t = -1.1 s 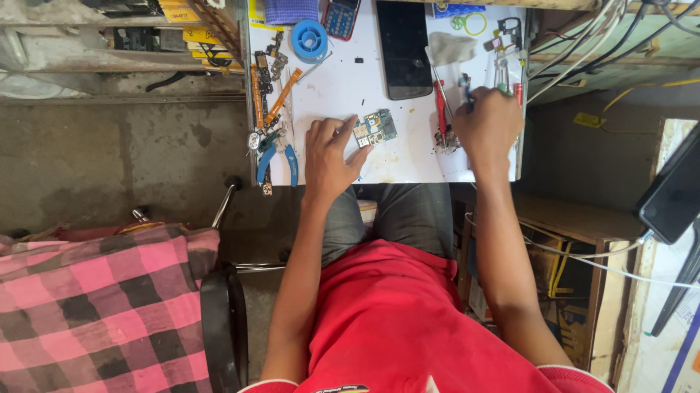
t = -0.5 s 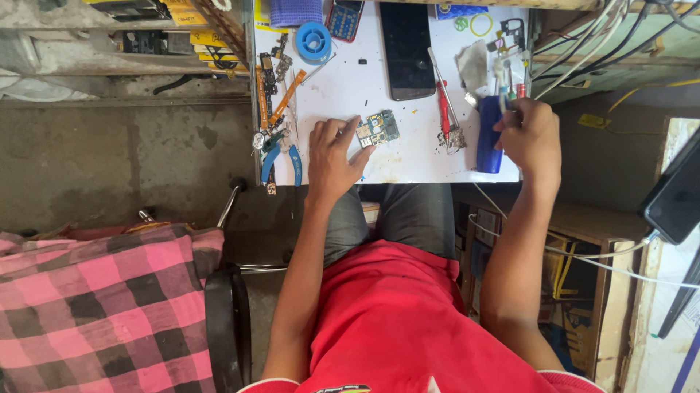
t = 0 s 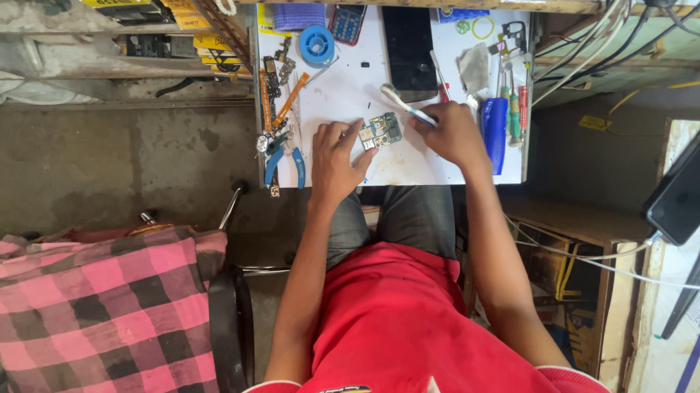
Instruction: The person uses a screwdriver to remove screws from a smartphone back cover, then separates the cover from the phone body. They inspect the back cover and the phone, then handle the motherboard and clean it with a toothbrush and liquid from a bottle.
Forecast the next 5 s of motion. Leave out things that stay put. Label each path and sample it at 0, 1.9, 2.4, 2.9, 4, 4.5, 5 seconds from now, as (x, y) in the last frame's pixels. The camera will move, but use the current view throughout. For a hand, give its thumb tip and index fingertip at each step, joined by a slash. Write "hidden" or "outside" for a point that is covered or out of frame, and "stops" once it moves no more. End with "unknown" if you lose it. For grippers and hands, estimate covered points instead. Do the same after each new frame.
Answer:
blue and white toothbrush: (418, 114) (369, 148) (374, 149) (382, 139) (401, 143) (391, 144) (386, 143)
clear plastic spray bottle: hidden hidden hidden outside (442, 143) (433, 145) (431, 142)
left hand: (375, 150)/(361, 120) (375, 122)/(378, 131) (383, 124)/(391, 130) (388, 117)/(401, 104) (413, 127)/(421, 106) (400, 126)/(408, 106) (397, 125)/(406, 107)

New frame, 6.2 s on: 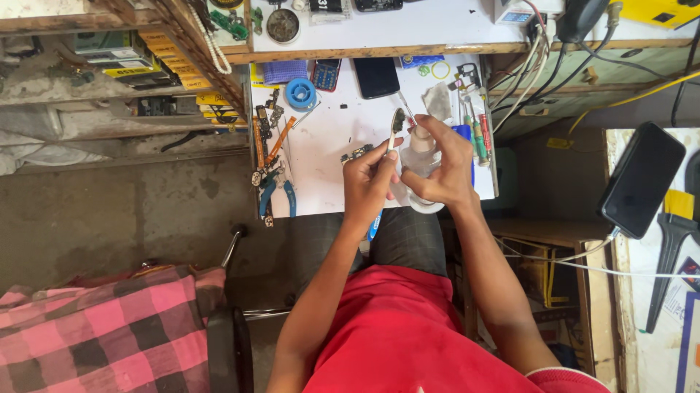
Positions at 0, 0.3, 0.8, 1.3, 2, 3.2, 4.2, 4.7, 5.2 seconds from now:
blue and white toothbrush: (386, 172) (384, 170) (378, 164) (378, 163) (373, 162) (326, 179) (315, 186) (337, 174) (350, 167)
clear plastic spray bottle: (422, 166) (420, 164) (414, 158) (410, 155) (409, 153) (420, 200) (428, 183) (438, 120) (453, 30)
left hand: (395, 154)/(401, 136) (392, 151)/(399, 135) (387, 146)/(392, 128) (387, 144)/(392, 126) (380, 144)/(387, 126) (328, 158)/(331, 145) (315, 167)/(318, 153) (334, 158)/(341, 149) (350, 151)/(356, 148)
right hand: (410, 167)/(420, 118) (407, 165)/(420, 115) (404, 155)/(419, 110) (398, 156)/(412, 110) (398, 150)/(414, 101) (398, 194)/(390, 142) (410, 172)/(421, 120) unknown

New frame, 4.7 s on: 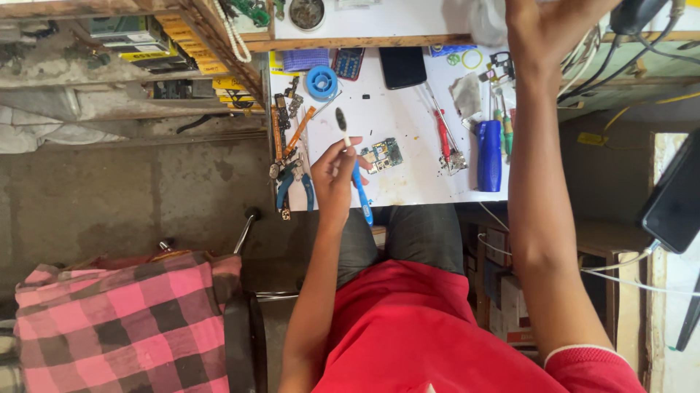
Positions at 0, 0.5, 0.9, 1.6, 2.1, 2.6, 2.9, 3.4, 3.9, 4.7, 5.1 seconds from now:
blue and white toothbrush: (354, 166) (369, 159) (387, 159) (417, 187) (399, 187) (420, 179) (415, 182) (415, 173) (416, 173) (409, 191) (415, 192)
clear plastic spray bottle: (466, 116) (494, 17) stops
left hand: (352, 149)/(360, 140) (369, 142)/(375, 139) (384, 148)/(380, 138) (371, 179)/(364, 148) stops

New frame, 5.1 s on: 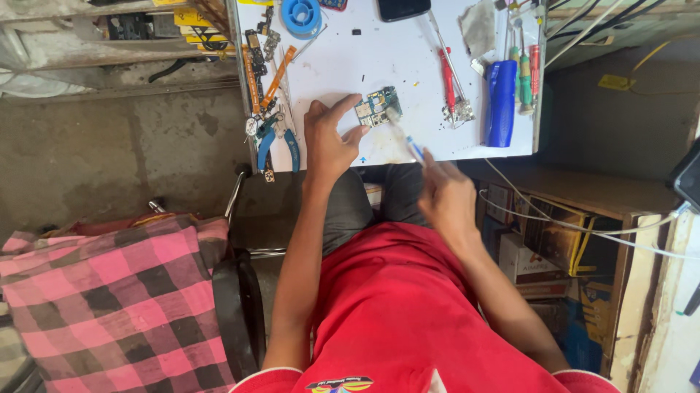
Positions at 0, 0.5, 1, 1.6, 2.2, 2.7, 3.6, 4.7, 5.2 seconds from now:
blue and white toothbrush: (413, 147) (411, 144) (419, 130) (425, 141) (425, 147) (413, 139) (398, 149) (395, 137) (405, 127)
left hand: (365, 130)/(357, 96) (366, 129)/(357, 95) (369, 129)/(361, 96) (370, 127)/(363, 94) (366, 126)/(359, 94) (369, 127)/(361, 94) (371, 127)/(364, 94) (370, 128)/(351, 80) (375, 131)/(370, 115)
right hand: (427, 174)/(422, 148) (427, 173)/(424, 147) (432, 162)/(430, 135) (434, 169)/(434, 144) (434, 175)/(433, 150) (424, 165)/(422, 142) (416, 171)/(410, 147) (414, 160)/(405, 136) (420, 149)/(416, 127)

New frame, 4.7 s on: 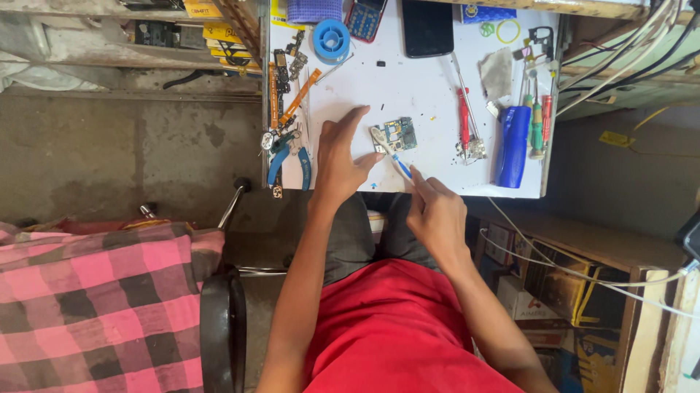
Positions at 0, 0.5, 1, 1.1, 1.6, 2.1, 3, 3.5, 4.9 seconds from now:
blue and white toothbrush: (402, 167) (413, 158) (400, 154) (402, 157) (407, 153) (402, 158) (418, 169) (415, 178) (437, 139)
left hand: (378, 155)/(365, 107) (383, 158)/(380, 143) (384, 156)/(382, 144) (383, 155)/(382, 143) (385, 154)/(383, 145) (383, 153)/(382, 143) (384, 155)/(381, 145) (382, 157)/(372, 117) (381, 159)/(372, 111)
right hand: (419, 191)/(412, 166) (426, 181)/(424, 159) (420, 177)/(413, 154) (421, 182)/(414, 158) (426, 182)/(419, 154) (420, 184)/(413, 158) (432, 194)/(428, 172) (431, 202)/(426, 180) (475, 155)/(456, 136)

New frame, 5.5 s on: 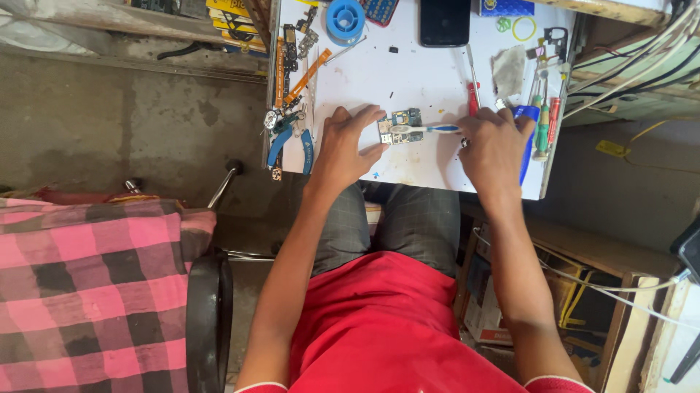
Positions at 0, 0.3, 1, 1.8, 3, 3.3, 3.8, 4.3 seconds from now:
blue and white toothbrush: (440, 129) (431, 131) (402, 132) (440, 129) (426, 128) (444, 131) (438, 138) (426, 140)
left hand: (383, 147)/(378, 111) (381, 146)/(377, 108) (380, 146)/(377, 107) (380, 144)/(375, 103) (379, 144)/(373, 104) (379, 144)/(373, 104) (381, 145)/(386, 123) (379, 149)/(385, 124)
right hand: (470, 141)/(458, 130) (463, 142)/(449, 129) (437, 142)/(420, 125) (467, 145)/(454, 129) (458, 144)/(444, 124) (473, 142)/(456, 125) (471, 154)/(457, 134) (459, 155)/(441, 134)

